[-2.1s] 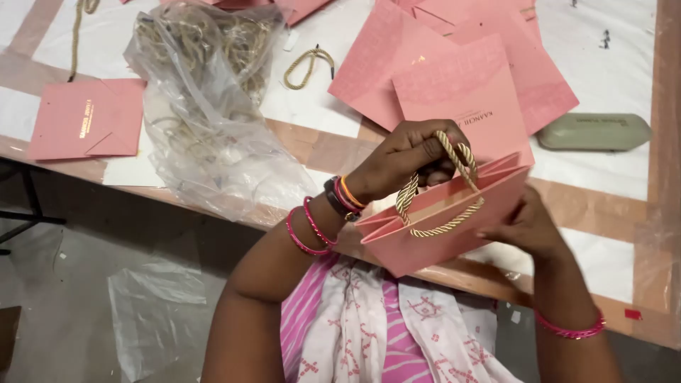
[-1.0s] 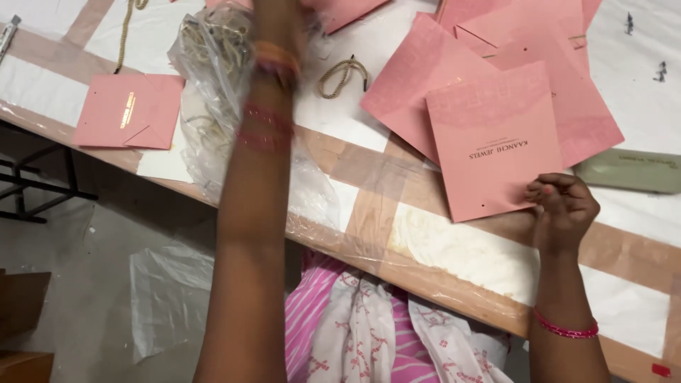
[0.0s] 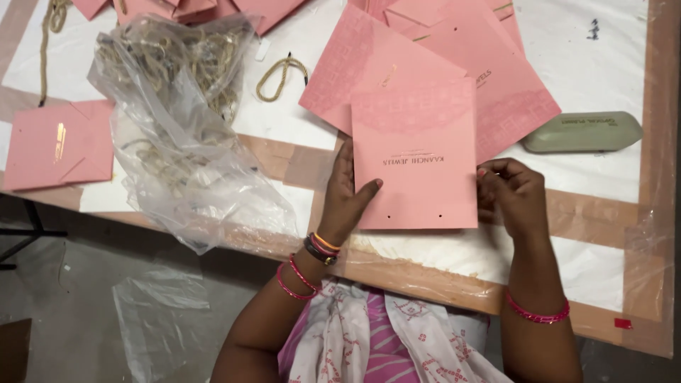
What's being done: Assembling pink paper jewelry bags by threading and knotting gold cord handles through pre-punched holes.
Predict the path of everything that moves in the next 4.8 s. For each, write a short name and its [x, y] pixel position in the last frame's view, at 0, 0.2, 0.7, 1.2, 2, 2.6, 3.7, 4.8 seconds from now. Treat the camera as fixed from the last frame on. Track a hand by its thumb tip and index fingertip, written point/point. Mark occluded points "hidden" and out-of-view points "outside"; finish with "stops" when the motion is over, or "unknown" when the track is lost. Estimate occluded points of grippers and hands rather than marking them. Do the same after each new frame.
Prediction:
pink paper jewelry bag: [415, 154] [429, 189] [452, 209] [454, 223] [458, 240] [438, 262] [494, 187] [435, 247]
pink paper jewelry bag: hidden hidden hidden [453, 220] [437, 263] [423, 285] [358, 231] [335, 121]
left hand: [379, 183]/[351, 139] [375, 197]/[362, 139] [379, 226]/[376, 198] [377, 240]/[358, 195] [396, 259]/[340, 192] [406, 269]/[361, 224] [277, 228]/[274, 232] [370, 240]/[371, 251]
right hand: [485, 171]/[486, 169] [490, 176]/[481, 183] [549, 179]/[514, 175] [521, 241]/[521, 217] [486, 289]/[546, 265] [560, 336]/[529, 273] [570, 198]/[580, 195] [516, 220]/[516, 213]

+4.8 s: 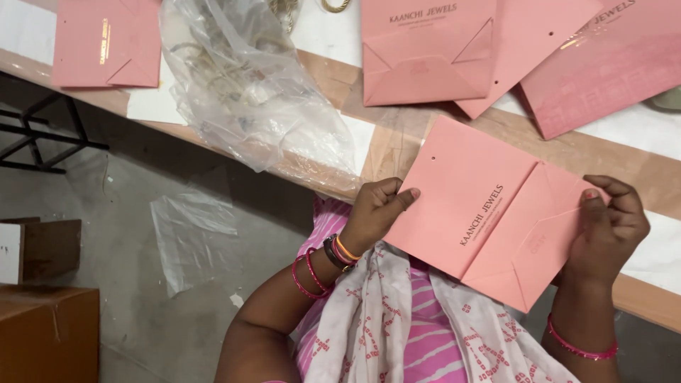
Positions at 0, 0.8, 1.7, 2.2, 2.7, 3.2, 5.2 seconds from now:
pink paper jewelry bag: [490, 211] [468, 196] [467, 201] [471, 192] [482, 148] [478, 143] [478, 143]
pink paper jewelry bag: [429, 45] [429, 45] outside outside stops
pink paper jewelry bag: [527, 37] [500, 17] outside outside stops
green glasses case: [666, 100] [666, 100] [666, 100] [666, 100] [666, 100] outside outside
gold cord with black tips: [335, 4] [335, 4] [335, 4] [335, 4] [335, 4] [335, 4] outside
left hand: [415, 195]/[414, 206] [401, 180]/[394, 200] [409, 190]/[402, 198] [414, 187]/[414, 188] [417, 141]/[397, 102] [391, 140]/[388, 109] outside
right hand: [585, 195]/[588, 188] [497, 82]/[546, 66] unknown

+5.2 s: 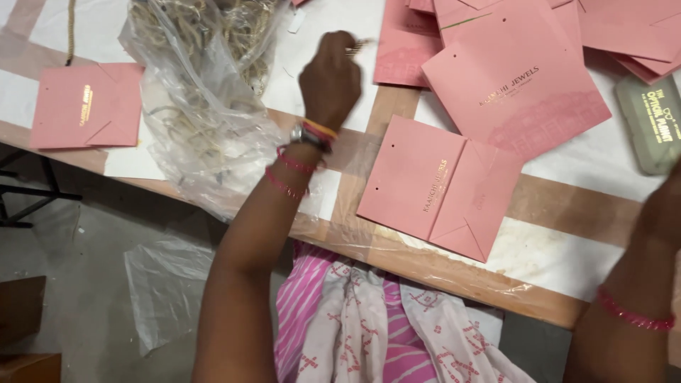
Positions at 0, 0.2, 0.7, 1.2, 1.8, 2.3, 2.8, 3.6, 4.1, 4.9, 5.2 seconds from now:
pink paper jewelry bag: [439, 187] [439, 187] [439, 187] [444, 175] [437, 158] [458, 144] [464, 141] [474, 146] [479, 147] [478, 152] [473, 145]
gold cord with black tips: [358, 46] [483, 196] [489, 270] [484, 251] [457, 224] [440, 219] [434, 219] [450, 238] [464, 246] [464, 268] [451, 257]
left hand: [349, 58]/[353, 43] [462, 192]/[467, 181] [402, 160]/[395, 142] [397, 147]/[384, 123] [422, 144]/[430, 124] [443, 160]/[436, 156] [452, 155]/[437, 154] [456, 174]/[446, 171] [462, 180]/[451, 172] [454, 184]/[453, 175] [446, 180]/[452, 169]
right hand: [662, 164]/[650, 173] [530, 206]/[498, 186] [533, 268]/[534, 233] [512, 211]/[516, 188] [467, 164]/[469, 157] [465, 163]/[470, 159] [461, 165]/[467, 162] [459, 180]/[465, 186] [468, 178]/[457, 188] [465, 183]/[472, 188] [460, 174]/[465, 180]

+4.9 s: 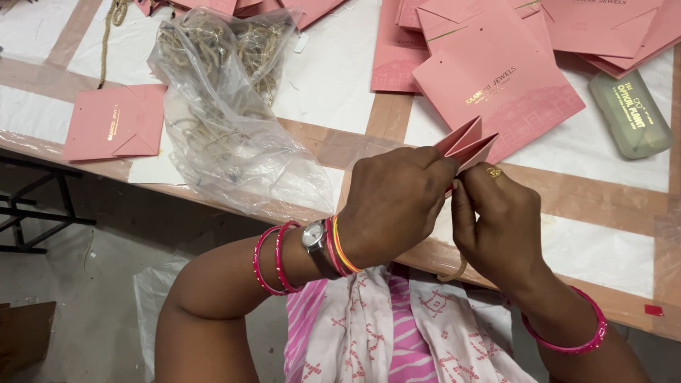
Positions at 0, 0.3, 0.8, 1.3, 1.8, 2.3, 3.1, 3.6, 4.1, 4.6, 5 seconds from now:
pink paper jewelry bag: [463, 151] [458, 145] [459, 144] [457, 133] [432, 203] [451, 187] [454, 206] [447, 213] [459, 183] [423, 173] [425, 162]
gold cord with black tips: [462, 264] [450, 255] [446, 254] [444, 241] [467, 221] [478, 221] [474, 227] [479, 177] [469, 167] [443, 159] [454, 151]
left hand: [444, 182]/[443, 174] [437, 179]/[441, 168] [440, 180]/[445, 169] [441, 173]/[448, 156] [448, 170]/[443, 152] [471, 173]/[479, 156] [484, 192]/[488, 169] [468, 137]/[455, 137] [442, 256]/[455, 207] [405, 235]/[399, 207] [407, 207]/[405, 197]
right hand: [455, 182]/[462, 187] [450, 175]/[455, 180] [452, 176]/[462, 183] [450, 162]/[461, 174] [452, 179]/[490, 163] [465, 195]/[468, 165] [487, 197]/[481, 184] [499, 225]/[497, 208] [473, 192]/[481, 169] [437, 223]/[441, 213] [499, 240]/[501, 226]

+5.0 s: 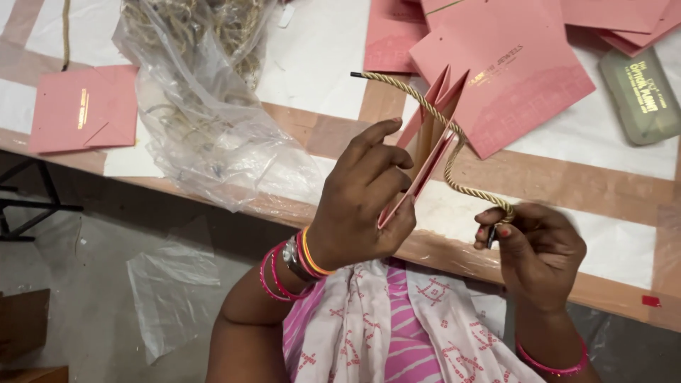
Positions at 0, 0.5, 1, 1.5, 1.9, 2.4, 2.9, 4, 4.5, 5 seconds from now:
left hand: [408, 197]/[405, 187] [408, 211]/[413, 196] [412, 217]/[415, 195] [414, 214]/[424, 192] [422, 216]/[424, 190] [410, 229]/[423, 188] [412, 223]/[424, 190] [416, 217]/[426, 186] [415, 218]/[425, 186] [417, 215]/[427, 176]
right hand: [503, 229]/[506, 215] [460, 219]/[469, 216] [437, 210]/[439, 206] [441, 214]/[447, 212] [436, 215]/[439, 215] [434, 207]/[438, 211] [435, 208]/[439, 210] [431, 199]/[432, 205] [438, 201]/[432, 204] [437, 195]/[439, 201]

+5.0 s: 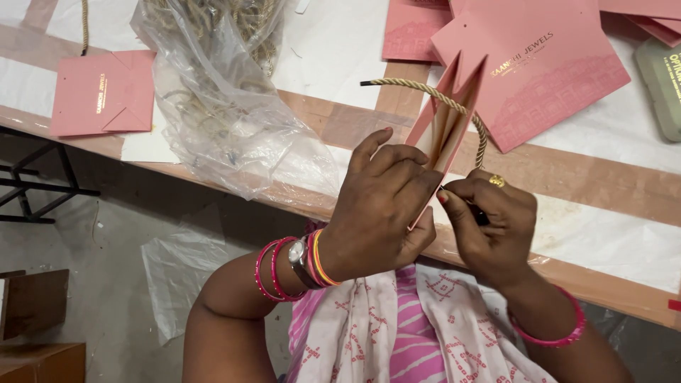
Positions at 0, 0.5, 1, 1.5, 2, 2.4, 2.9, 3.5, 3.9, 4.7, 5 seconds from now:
pink paper jewelry bag: [442, 138] [450, 145] [477, 127] [495, 153] [486, 184] [483, 173] [490, 183] [458, 183] [451, 189] [450, 191] [435, 200]
gold cord with black tips: [473, 119] [486, 131] [496, 132] [514, 147] [520, 146] [521, 151] [523, 149] [473, 189] [473, 191] [467, 189] [454, 181]
left hand: [427, 209]/[439, 169] [430, 196]/[441, 189] [449, 189]/[455, 176] [458, 196]/[465, 181] [437, 153]/[430, 148] [452, 175]/[461, 174] [409, 124]/[407, 116] [467, 117]/[468, 130] [482, 130]/[471, 123] [456, 115]/[455, 97] [430, 88]/[413, 57]
right hand: [448, 190]/[450, 196] [445, 201]/[453, 194] [441, 214]/[485, 178] [464, 248]/[464, 202] [486, 236]/[477, 213] [465, 244]/[462, 207] [469, 252]/[467, 217] [493, 179]/[501, 135] [495, 195]/[493, 157] [490, 199]/[495, 158] [473, 190]/[480, 156]

